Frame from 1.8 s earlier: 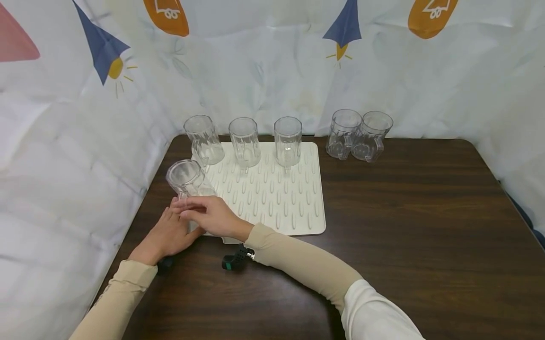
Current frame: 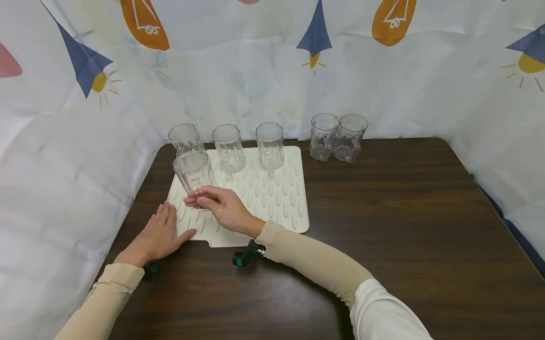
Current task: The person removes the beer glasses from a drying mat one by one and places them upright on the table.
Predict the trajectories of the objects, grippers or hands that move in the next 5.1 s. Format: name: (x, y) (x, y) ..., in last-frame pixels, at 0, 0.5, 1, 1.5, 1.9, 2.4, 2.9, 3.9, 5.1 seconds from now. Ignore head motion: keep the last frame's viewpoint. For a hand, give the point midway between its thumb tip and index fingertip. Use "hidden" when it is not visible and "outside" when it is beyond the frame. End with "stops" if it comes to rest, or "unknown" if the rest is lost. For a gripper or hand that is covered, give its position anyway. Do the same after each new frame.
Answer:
clear glass beer mug: (197, 177) (204, 175) (217, 174) (227, 175) (241, 175) (255, 176) (267, 176) (284, 181) (289, 182)
left hand: (172, 221) (174, 216) (184, 204) (199, 193) (209, 183) (219, 175) (229, 171) (250, 178) (264, 188)
right hand: (181, 199) (192, 198) (207, 197) (220, 199) (235, 200) (250, 202) (261, 207) (282, 210) (288, 211)

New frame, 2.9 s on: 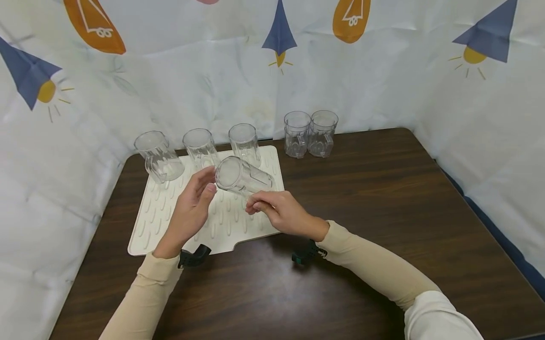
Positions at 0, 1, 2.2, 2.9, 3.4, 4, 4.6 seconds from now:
clear glass beer mug: (244, 178) (261, 181) (267, 182) (262, 175) (258, 172) (260, 168) (265, 164)
left hand: (204, 177) (227, 181) (241, 190) (233, 185) (231, 182) (230, 178) (234, 175)
right hand: (240, 210) (262, 211) (268, 211) (263, 203) (278, 182) (289, 175) (283, 182)

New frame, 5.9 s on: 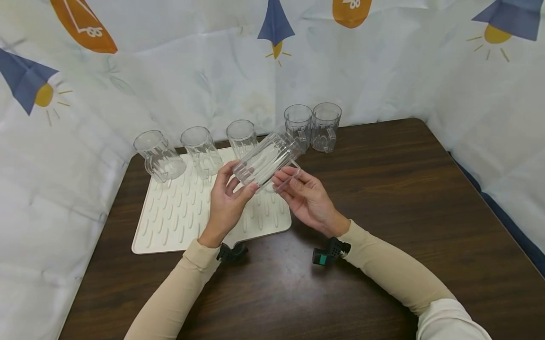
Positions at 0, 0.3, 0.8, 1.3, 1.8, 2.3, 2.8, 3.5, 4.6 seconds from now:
clear glass beer mug: (267, 161) (268, 159) (270, 159) (277, 150) (289, 136) (306, 125) (322, 114) (343, 102) (364, 96)
left hand: (238, 173) (239, 171) (239, 169) (229, 176) (202, 188) (184, 193) (164, 201) (151, 214) (151, 219)
right hand: (279, 175) (282, 173) (285, 170) (290, 165) (299, 157) (312, 151) (325, 142) (344, 130) (361, 123)

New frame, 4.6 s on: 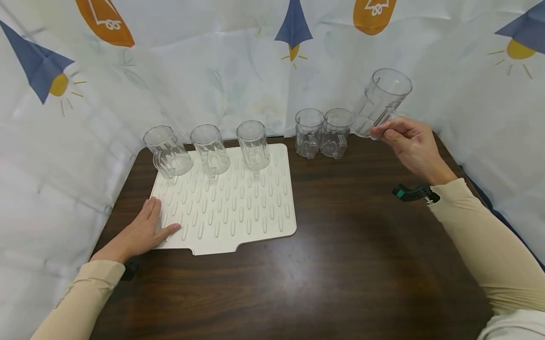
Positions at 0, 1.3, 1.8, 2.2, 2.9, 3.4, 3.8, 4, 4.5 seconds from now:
clear glass beer mug: (381, 104) (374, 124) (367, 131) stops
right hand: (376, 131) (369, 145) (363, 150) (361, 152) (360, 152) (358, 150) (363, 149) (368, 148) (393, 127)

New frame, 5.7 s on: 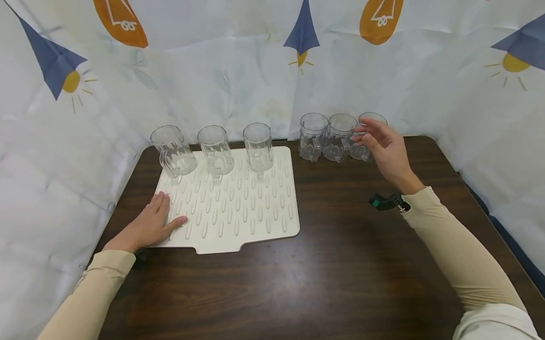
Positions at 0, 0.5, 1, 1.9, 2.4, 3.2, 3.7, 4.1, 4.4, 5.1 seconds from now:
right hand: (355, 126) (325, 135) (299, 146) (264, 160) (260, 160) (251, 163) (245, 164) stops

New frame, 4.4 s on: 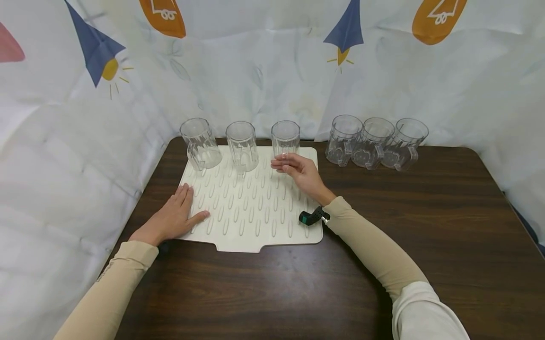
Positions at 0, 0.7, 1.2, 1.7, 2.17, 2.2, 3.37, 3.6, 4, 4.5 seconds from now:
clear glass beer mug: (286, 145) (284, 144) (285, 143) (286, 140) (287, 137) (287, 137) (294, 125) (297, 124) (298, 127) (295, 141)
right hand: (269, 162) (270, 163) (271, 162) (272, 161) (272, 159) (272, 159) (284, 154) (287, 154) (292, 157) (292, 173)

